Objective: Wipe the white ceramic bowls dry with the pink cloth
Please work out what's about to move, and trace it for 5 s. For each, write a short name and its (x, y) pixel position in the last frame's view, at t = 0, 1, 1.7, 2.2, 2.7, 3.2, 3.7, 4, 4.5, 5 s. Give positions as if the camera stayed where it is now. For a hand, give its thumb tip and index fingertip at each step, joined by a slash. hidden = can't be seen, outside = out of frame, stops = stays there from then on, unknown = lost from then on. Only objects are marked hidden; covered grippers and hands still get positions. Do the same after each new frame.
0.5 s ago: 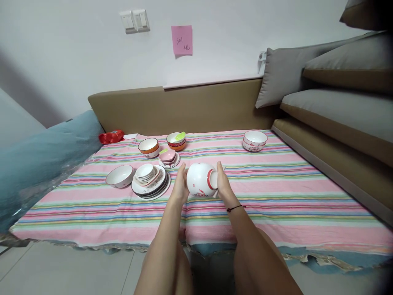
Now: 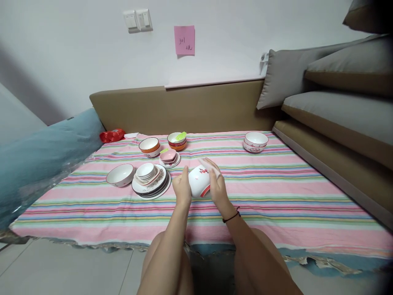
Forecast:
white ceramic bowl with red floral pattern: (199, 181) (194, 180) (193, 174) (202, 178) (198, 175) (203, 178) (205, 179) (201, 176) (198, 182) (199, 174)
pale pink cloth: (210, 167) (203, 173) (201, 195) (217, 166) (206, 195) (212, 197) (222, 176) (204, 196) (211, 169) hidden
left hand: (188, 165)/(189, 180) (181, 166)/(186, 180) (176, 167)/(178, 175) (187, 165)/(187, 178) (179, 165)/(183, 170) (187, 163)/(197, 165) (189, 165)/(190, 171) (186, 164)/(188, 168) (189, 166)/(190, 170) (183, 165)/(186, 168)
right hand: (210, 169)/(203, 160) (202, 175)/(195, 163) (212, 172)/(199, 171) (218, 168)/(210, 160) (219, 168)/(207, 164) (220, 168)/(214, 174) (224, 169)/(215, 168) (215, 175)/(210, 175) (212, 170)/(206, 162) unknown

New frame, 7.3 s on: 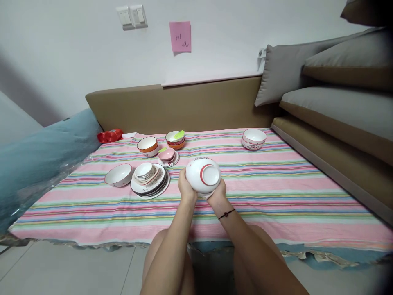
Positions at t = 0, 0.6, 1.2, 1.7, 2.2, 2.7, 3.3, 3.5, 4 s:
white ceramic bowl with red floral pattern: (203, 175) (203, 186) (201, 174) (208, 182) (198, 174) (207, 178) (194, 171) stops
pale pink cloth: (206, 195) (217, 174) (205, 195) (225, 171) (207, 192) (223, 180) (206, 186) (217, 177) (209, 166)
left hand: (187, 167)/(189, 169) (190, 166)/(189, 176) (185, 172)/(188, 173) (190, 167)/(194, 172) (183, 171)/(188, 168) (192, 165)/(195, 164) (176, 164)/(183, 160) stops
right hand: (216, 172)/(209, 173) (216, 165)/(213, 170) (219, 171)/(211, 168) (224, 163)/(220, 166) (217, 169)/(212, 168) (221, 163)/(216, 164) (213, 173)/(207, 171) (225, 167)/(218, 165) (210, 167)/(205, 157)

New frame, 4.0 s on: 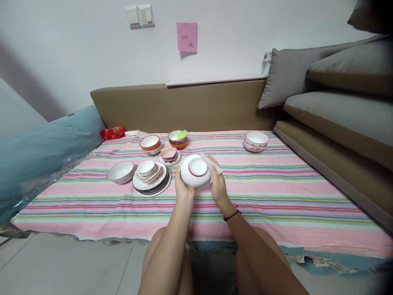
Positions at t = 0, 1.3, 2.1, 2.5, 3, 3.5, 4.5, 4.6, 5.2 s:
white ceramic bowl with red floral pattern: (195, 171) (197, 172) (195, 173) (193, 174) (186, 167) (196, 176) (190, 168) (196, 169) (203, 172)
pale pink cloth: (212, 166) (214, 181) (210, 170) (201, 173) (199, 168) (210, 169) (205, 167) (213, 163) (207, 192)
left hand: (180, 165)/(185, 161) (183, 162)/(186, 160) (190, 163)/(191, 163) (185, 164)/(187, 163) (173, 163)/(183, 158) (192, 163)/(192, 166) (177, 162)/(186, 157) (181, 161)/(188, 156) (188, 161)/(192, 159)
right hand: (213, 167)/(208, 157) (218, 167)/(208, 165) (209, 172)/(204, 159) (201, 178)/(194, 166) (194, 183)/(192, 165) (209, 170)/(204, 159) (204, 173)/(205, 157) (212, 167)/(210, 155) (219, 170)/(212, 167)

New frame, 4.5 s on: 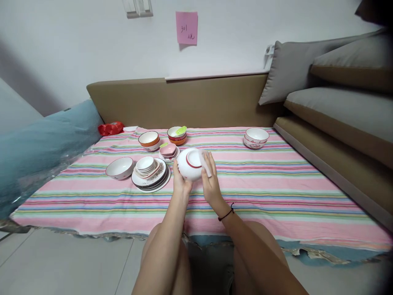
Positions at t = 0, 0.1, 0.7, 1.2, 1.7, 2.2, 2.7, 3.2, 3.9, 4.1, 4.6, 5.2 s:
white ceramic bowl with red floral pattern: (190, 164) (195, 165) (202, 168) (208, 171) (208, 169) (222, 163) (195, 165) (187, 163) (188, 167) (193, 169) (202, 178) (196, 167)
pale pink cloth: (205, 163) (213, 160) (206, 188) (219, 180) (232, 173) (245, 165) (206, 168) (221, 165) (201, 173) (199, 184) (211, 187) (208, 178)
left hand: (176, 159)/(185, 153) (180, 158)/(187, 153) (188, 158)/(191, 155) (200, 158)/(202, 162) (195, 160)/(198, 163) (197, 162)/(206, 168) (182, 164)/(195, 158) (172, 159)/(182, 153) (169, 158)/(182, 154) (176, 157)/(188, 155) (196, 169)/(199, 160) (181, 163)/(196, 160)
right hand: (204, 169)/(205, 153) (212, 164)/(210, 151) (219, 166)/(212, 163) unknown

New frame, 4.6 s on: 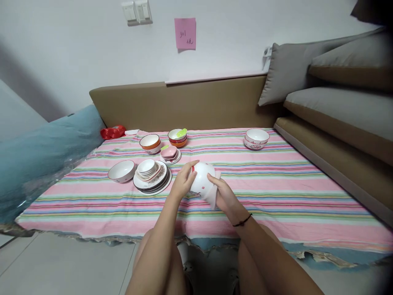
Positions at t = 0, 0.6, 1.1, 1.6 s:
white ceramic bowl with red floral pattern: (203, 179) (196, 169) (208, 198) (227, 244)
pale pink cloth: (211, 188) (208, 180) (219, 229) (238, 290)
left hand: (196, 171)/(199, 162) (182, 165)/(196, 162) unknown
right hand: (205, 172)/(201, 170) (196, 189)/(186, 179) (228, 239)/(209, 226) outside/(222, 288)

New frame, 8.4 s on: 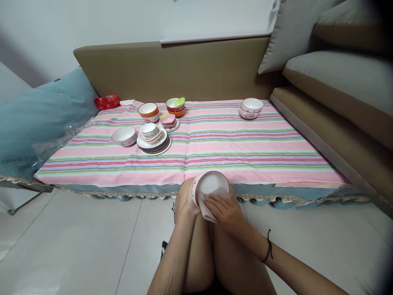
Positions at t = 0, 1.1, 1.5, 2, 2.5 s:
pale pink cloth: (212, 203) (210, 202) (206, 203) (209, 192) (216, 194)
right hand: (212, 211)/(201, 200) (214, 203)/(203, 195) (209, 206)/(197, 195) (206, 201)/(201, 181) (215, 202)/(205, 187)

